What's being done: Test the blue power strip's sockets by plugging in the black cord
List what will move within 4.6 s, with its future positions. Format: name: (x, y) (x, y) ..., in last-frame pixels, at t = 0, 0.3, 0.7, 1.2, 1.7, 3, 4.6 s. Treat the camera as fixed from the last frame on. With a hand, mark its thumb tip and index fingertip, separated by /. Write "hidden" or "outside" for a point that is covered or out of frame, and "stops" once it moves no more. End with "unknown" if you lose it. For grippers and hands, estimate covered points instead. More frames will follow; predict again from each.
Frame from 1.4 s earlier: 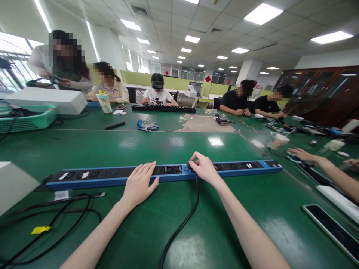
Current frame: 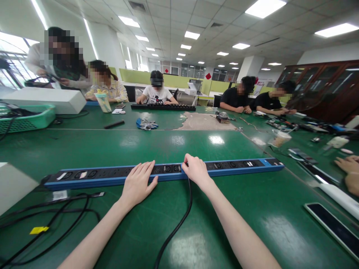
black power cord with plug: (187, 211) (188, 213) (188, 213) (187, 213) (186, 213) (219, 207) (214, 204)
left hand: (157, 177)/(157, 161) (157, 177)/(158, 162) (157, 177)/(157, 162) (157, 177)/(157, 162) (176, 168)/(178, 163) (181, 166)/(183, 165) (184, 167)/(183, 164)
right hand: (185, 163)/(186, 163) (185, 164)/(186, 163) (185, 164)/(186, 163) (185, 164)/(186, 163) (186, 165)/(188, 162) (221, 159)/(222, 160) outside

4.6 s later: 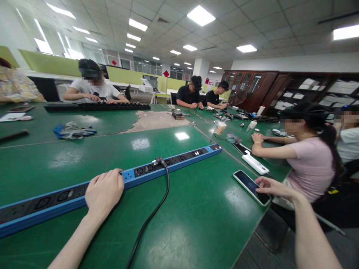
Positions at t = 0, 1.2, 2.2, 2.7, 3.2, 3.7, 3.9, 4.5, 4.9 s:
right hand: (256, 188)/(259, 184) (246, 169)/(247, 169) (155, 160)/(161, 159) (158, 164)/(163, 160) (160, 163)/(162, 161) (160, 163)/(160, 161) (158, 164)/(159, 161) stops

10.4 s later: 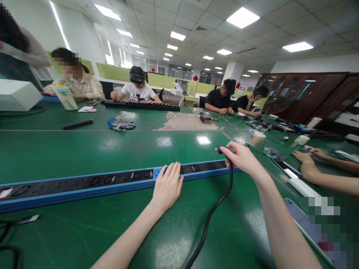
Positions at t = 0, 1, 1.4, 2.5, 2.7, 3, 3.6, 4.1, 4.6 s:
black power cord with plug: (220, 200) (205, 205) (183, 187) (173, 184) (179, 183) stops
right hand: (223, 150)/(224, 155) (217, 167)/(211, 163) (212, 158)/(213, 157) (206, 159)/(210, 161) (206, 159)/(211, 163) (202, 159)/(207, 162) stops

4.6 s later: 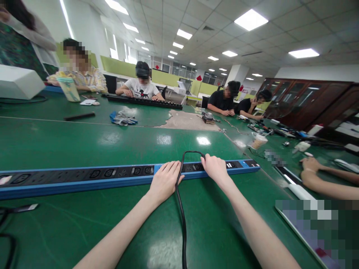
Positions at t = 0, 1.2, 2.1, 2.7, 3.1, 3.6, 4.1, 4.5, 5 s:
black power cord with plug: (177, 182) (185, 186) (229, 200) (232, 204) stops
right hand: (202, 158)/(208, 161) (223, 153)/(219, 152) (229, 161)/(231, 162) (226, 164)/(229, 164) (223, 162)/(226, 166) (222, 160)/(228, 167) (220, 161)/(226, 164) stops

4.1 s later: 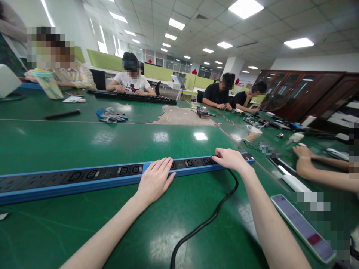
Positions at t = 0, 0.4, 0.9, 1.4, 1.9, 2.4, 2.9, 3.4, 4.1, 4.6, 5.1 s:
black power cord with plug: (224, 200) (224, 200) (225, 200) (225, 199) (225, 199) (225, 199) (225, 199) (225, 199) (225, 198) (225, 184) (239, 196)
right hand: (213, 156)/(220, 159) (213, 156)/(219, 163) (214, 158)/(220, 162) (213, 159)/(219, 165) (213, 158)/(220, 163) (213, 158)/(219, 163) (213, 159)/(220, 165) (213, 159)/(220, 165) (216, 155)/(223, 159) (249, 154)/(247, 156) (248, 155)/(251, 156)

